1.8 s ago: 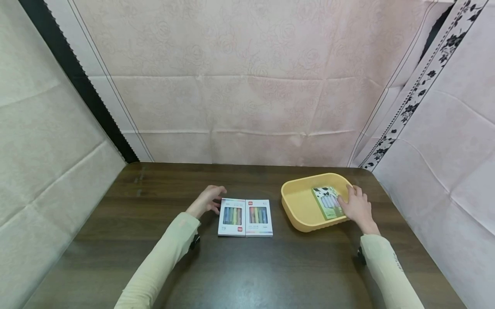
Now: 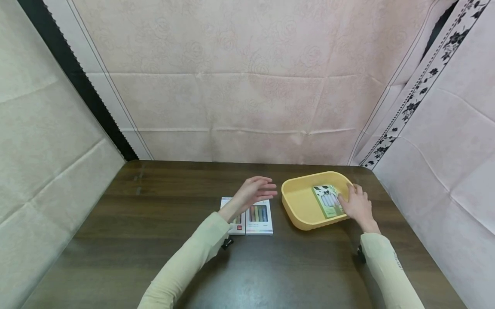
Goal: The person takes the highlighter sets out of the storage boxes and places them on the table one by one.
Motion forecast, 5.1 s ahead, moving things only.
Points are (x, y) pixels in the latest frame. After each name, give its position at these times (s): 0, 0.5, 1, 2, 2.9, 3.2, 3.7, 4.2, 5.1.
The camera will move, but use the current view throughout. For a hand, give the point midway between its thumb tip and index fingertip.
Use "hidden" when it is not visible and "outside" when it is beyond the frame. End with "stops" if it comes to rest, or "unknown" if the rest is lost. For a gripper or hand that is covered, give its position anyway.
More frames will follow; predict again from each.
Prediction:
left hand: (267, 181) (291, 184) (306, 192) (310, 200) (314, 202) (315, 200) (315, 196) (324, 198) (324, 208)

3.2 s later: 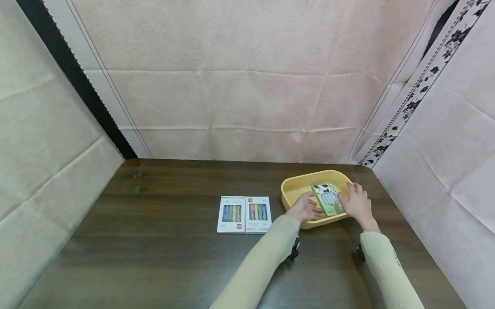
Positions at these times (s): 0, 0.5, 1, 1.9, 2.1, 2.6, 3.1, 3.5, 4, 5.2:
green cow-print highlighter box: (329, 199) (329, 199) (329, 199) (329, 199) (329, 199) (326, 200) (322, 202) (319, 202) (316, 202) (316, 198)
left hand: (314, 199) (315, 195) (324, 197) (324, 207) (325, 208) (319, 209) (316, 206) (316, 205) (313, 203) (312, 197)

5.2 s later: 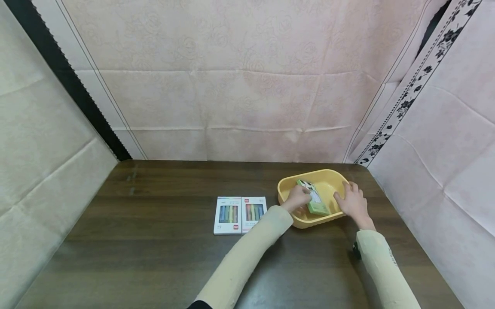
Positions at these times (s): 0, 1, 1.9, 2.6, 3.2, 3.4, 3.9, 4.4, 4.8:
green cow-print highlighter box: (312, 197) (313, 197) (313, 196) (309, 196) (297, 196) (295, 197) (284, 201) (273, 211) (261, 217)
left hand: (308, 196) (311, 199) (310, 197) (303, 195) (290, 195) (287, 196) (272, 202) (261, 213) (248, 218)

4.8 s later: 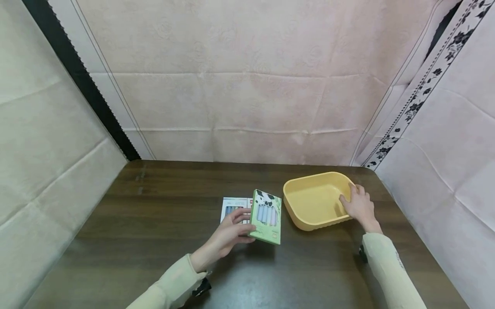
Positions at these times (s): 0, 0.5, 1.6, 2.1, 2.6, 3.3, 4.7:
green cow-print highlighter box: (266, 217) (243, 222) (205, 217) (204, 213) (206, 212) stops
left hand: (253, 219) (229, 223) (190, 216) stops

